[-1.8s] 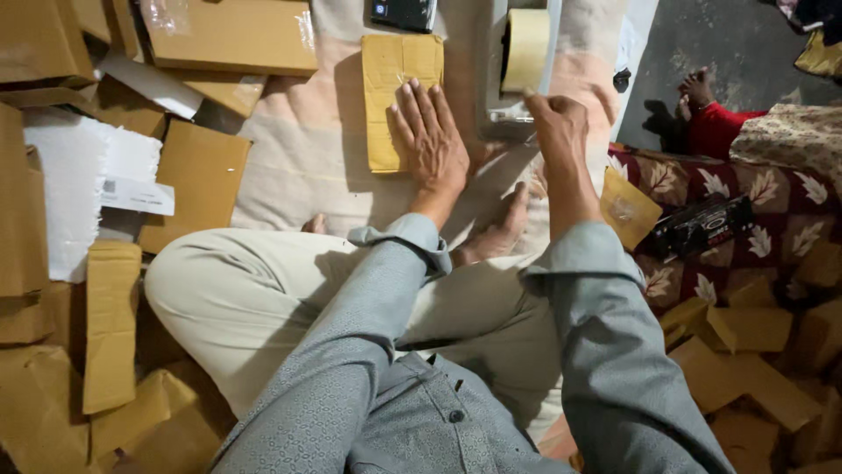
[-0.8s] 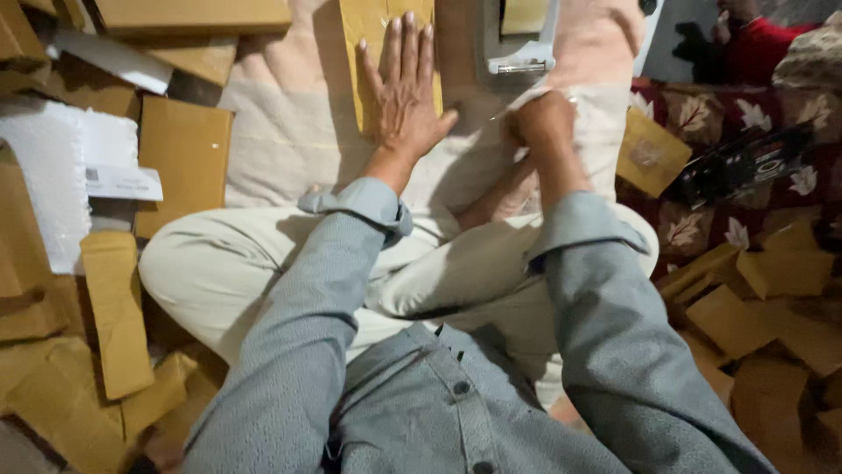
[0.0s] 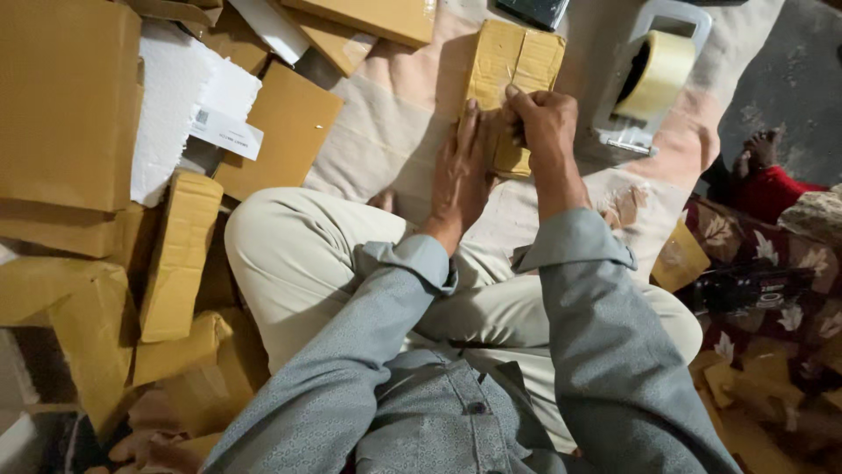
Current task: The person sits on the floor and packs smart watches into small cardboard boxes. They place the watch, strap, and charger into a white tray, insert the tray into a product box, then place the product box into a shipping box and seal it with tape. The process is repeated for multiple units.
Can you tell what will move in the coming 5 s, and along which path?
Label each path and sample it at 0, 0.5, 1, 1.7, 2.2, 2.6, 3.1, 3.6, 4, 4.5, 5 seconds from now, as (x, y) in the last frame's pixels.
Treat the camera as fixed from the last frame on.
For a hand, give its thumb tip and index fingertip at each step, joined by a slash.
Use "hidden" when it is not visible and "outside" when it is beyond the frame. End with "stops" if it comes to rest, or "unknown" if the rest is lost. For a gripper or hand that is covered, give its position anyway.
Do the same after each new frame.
small yellow taped parcel: (513, 95) (511, 101) (513, 100) (502, 159) (502, 163) (493, 164) (467, 189) (486, 170) (487, 166) (491, 169) (480, 162)
left hand: (493, 174)/(483, 113) (507, 88)/(490, 40) (530, 70)/(507, 7) (462, 116)/(443, 97) (439, 105)/(432, 109) (442, 109)/(430, 121) (402, 133)/(404, 154) (430, 147)/(422, 146) (423, 144)/(418, 144) (477, 144)/(454, 126) (480, 134)/(445, 109)
right hand: (508, 87)/(507, 108) (501, 92)/(508, 111) (493, 197)/(512, 217) (466, 122)/(508, 87) (447, 111)/(479, 73) (514, 178)/(562, 159) (598, 206)/(571, 197) (541, 187)/(565, 167) (422, 193)/(441, 139) (477, 153)/(507, 122) (489, 138)/(517, 126)

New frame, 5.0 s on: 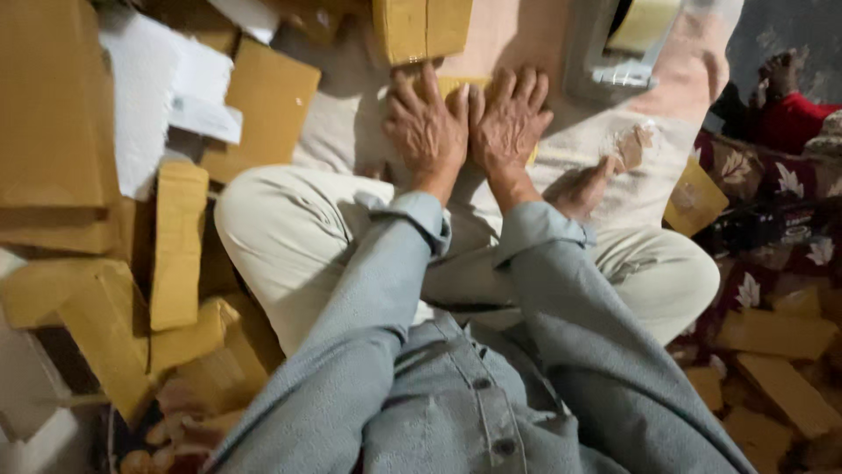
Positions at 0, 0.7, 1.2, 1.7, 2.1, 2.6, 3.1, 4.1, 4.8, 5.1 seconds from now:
small yellow taped parcel: (467, 121) (471, 125) (485, 130) (478, 137) (523, 125) (508, 224) (519, 226) (806, 420) hidden hidden
left hand: (464, 90)/(425, 66) (463, 89)/(429, 76) (504, 119)/(448, 62) (459, 112)/(404, 111) (493, 158)/(475, 136) (482, 178)/(476, 123) (402, 220)/(454, 191) (436, 182)/(443, 167) (425, 165)/(422, 156) (381, 148)/(378, 140)
right hand: (474, 94)/(503, 79) (487, 91)/(504, 86) (522, 107)/(547, 90) (537, 125)/(557, 126) (559, 135)/(558, 122) (533, 196)/(539, 154) (558, 235)/(604, 197) (822, 451)/(836, 456) (689, 253)/(702, 232) (480, 82)/(504, 39)

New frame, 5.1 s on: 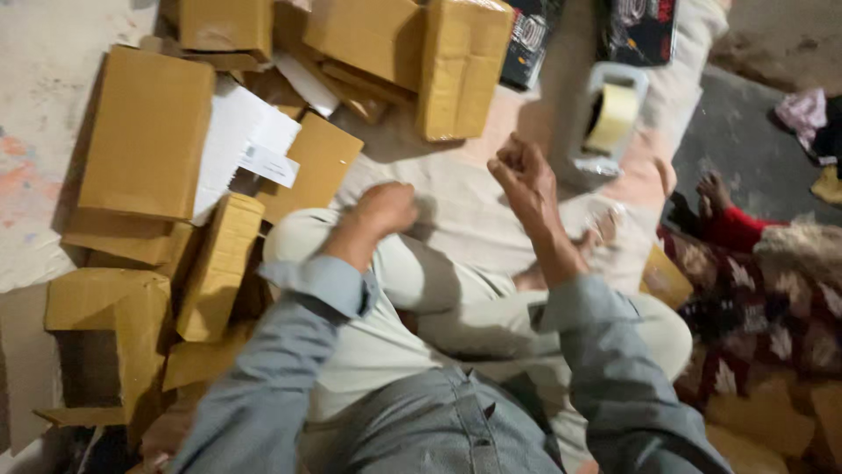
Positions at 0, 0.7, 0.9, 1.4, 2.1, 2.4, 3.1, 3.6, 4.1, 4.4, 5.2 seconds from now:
creased taped cardboard box: (463, 68) (337, 27) (249, 17) stops
flat brown shipping box: hidden hidden hidden (405, 79) (516, 163) (472, 185) (477, 144) (308, 94) (146, 46) stops
left hand: (410, 207)/(406, 202) (420, 209)/(423, 211) (415, 218)/(411, 216) (408, 214)/(414, 214) (427, 174)/(420, 179) (433, 186)/(416, 181) (395, 165)/(401, 145) unknown
right hand: (495, 165)/(513, 140) (390, 1)/(377, 7) (333, 70)/(351, 31) (416, 141)/(448, 70) (544, 192)/(495, 180) (538, 223)/(540, 220) (484, 228)/(469, 221) (475, 245)/(468, 236) (472, 256)/(469, 249) (455, 259)/(454, 254) (449, 255)/(449, 249)

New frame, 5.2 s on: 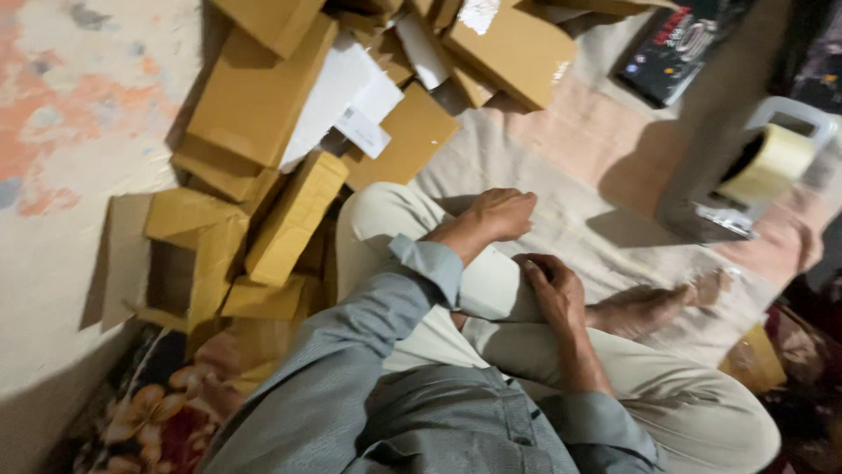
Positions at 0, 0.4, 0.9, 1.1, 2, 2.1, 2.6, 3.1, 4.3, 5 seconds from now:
white foam sheet: (322, 99) (322, 99) (323, 85) (322, 85) (477, 197) (529, 224) (578, 185) (644, 177) (644, 177) (655, 260)
black smart watch box lid: hidden hidden hidden hidden hidden hidden outside outside (559, 135) (571, 133)
left hand: (530, 225)/(523, 210) (538, 206)/(533, 188) (353, 110)/(330, 69) (345, 106)/(340, 50) (440, 137)/(417, 59) (503, 172)/(493, 104) (572, 193)/(563, 164) (581, 168)/(572, 119) (570, 151)/(549, 140) (565, 165)/(547, 151)
right hand: (531, 265)/(530, 258) (539, 265)/(539, 256) (527, 261)/(532, 249) (539, 263)/(533, 248) (605, 294)/(603, 245) (564, 292)/(558, 254) (729, 284)/(792, 283) (806, 125)/outside (584, 216)/(595, 193) (599, 290)/(669, 250)

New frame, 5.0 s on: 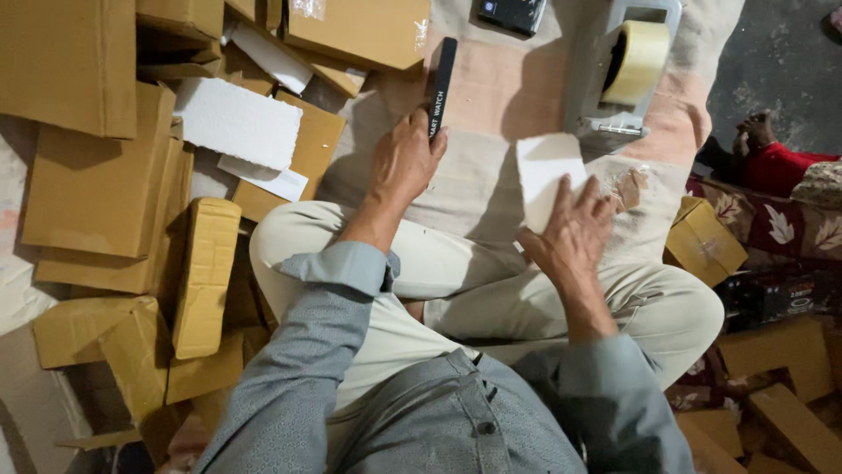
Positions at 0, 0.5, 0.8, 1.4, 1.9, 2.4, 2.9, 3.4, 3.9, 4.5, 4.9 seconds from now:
white foam sheet: (555, 195) (571, 219) stops
black smart watch box lid: (441, 95) (446, 105) (453, 114) (449, 128) (383, 79) (339, 74) (346, 141) (355, 148) stops
white watch tray in box base: (451, 108) (457, 112) (464, 119) (470, 141) (513, 123) (494, 97) (572, 102) (496, 240) (330, 94) (417, 109) (464, 131)
smart watch body: hidden hidden hidden hidden (430, 198) (430, 198) (430, 198) (430, 198) (430, 198) (501, 160) (533, 139)
black watch strap: hidden hidden hidden hidden (492, 129) (500, 116) (509, 102) stops
small white paper leaflet: hidden hidden hidden hidden (387, 75) (394, 106) stops
left hand: (444, 130)/(423, 121) (443, 131)/(426, 105) (443, 131)/(435, 120) (446, 151)/(430, 141) (364, 121)/(353, 96) (325, 104)/(317, 62) (406, 163)/(410, 139) (465, 241)/(482, 200) (300, 79)/(304, 80) (399, 111)/(375, 96) (443, 136)/(430, 105)
right hand: (523, 237)/(571, 177) (469, 166)/(466, 146) (453, 148)/(458, 131) (484, 151)/(471, 139) (513, 164)/(523, 154) (487, 162)/(509, 107) (598, 131)/(543, 105) (513, 234)/(498, 210) (462, 198)/(458, 179) (509, 151)/(508, 144) (575, 128)/(534, 126)

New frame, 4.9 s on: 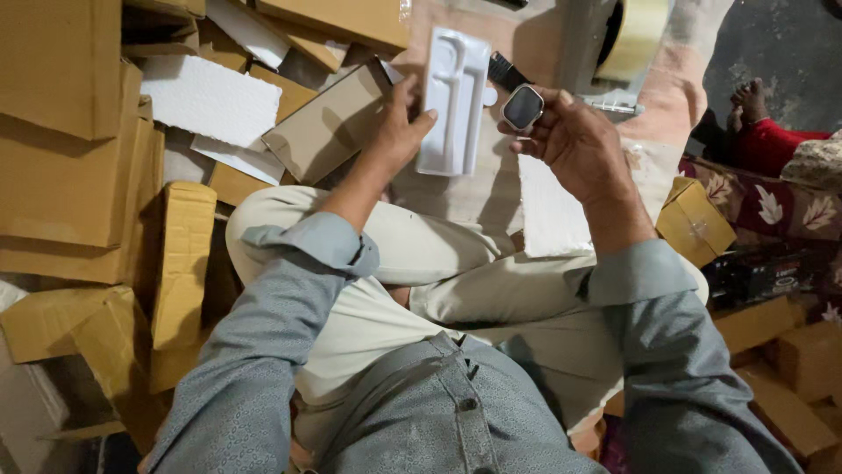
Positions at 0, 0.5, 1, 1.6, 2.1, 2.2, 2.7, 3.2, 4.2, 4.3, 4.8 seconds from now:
white watch tray in box base: (453, 103) (447, 111) (447, 111) (447, 111) (447, 111) (447, 111) (451, 145) (458, 160) (474, 164) (463, 142) (325, 60)
smart watch body: (522, 108) (513, 104) (520, 103) (533, 140) (547, 129) (535, 126) (505, 133) (495, 121) (473, 109) (453, 90) hidden
left hand: (430, 109)/(415, 76) (411, 101)/(416, 99) (425, 115)/(432, 108) (413, 101)/(418, 102) (412, 110)/(409, 110) (414, 117)/(407, 111) (427, 159)/(416, 138) (455, 142)/(442, 115) (476, 123)/(466, 120) (455, 103)/(439, 96) (263, 27)/(235, 6)
right hand: (568, 94)/(525, 93) (530, 117)/(517, 81) (533, 106)/(519, 84) (566, 92)/(513, 120) (570, 98)/(518, 106) (559, 92)/(496, 110) (511, 116)/(505, 128) (506, 122)/(516, 113) (499, 127)/(495, 111) (521, 110)/(517, 96) (493, 117)/(502, 94)

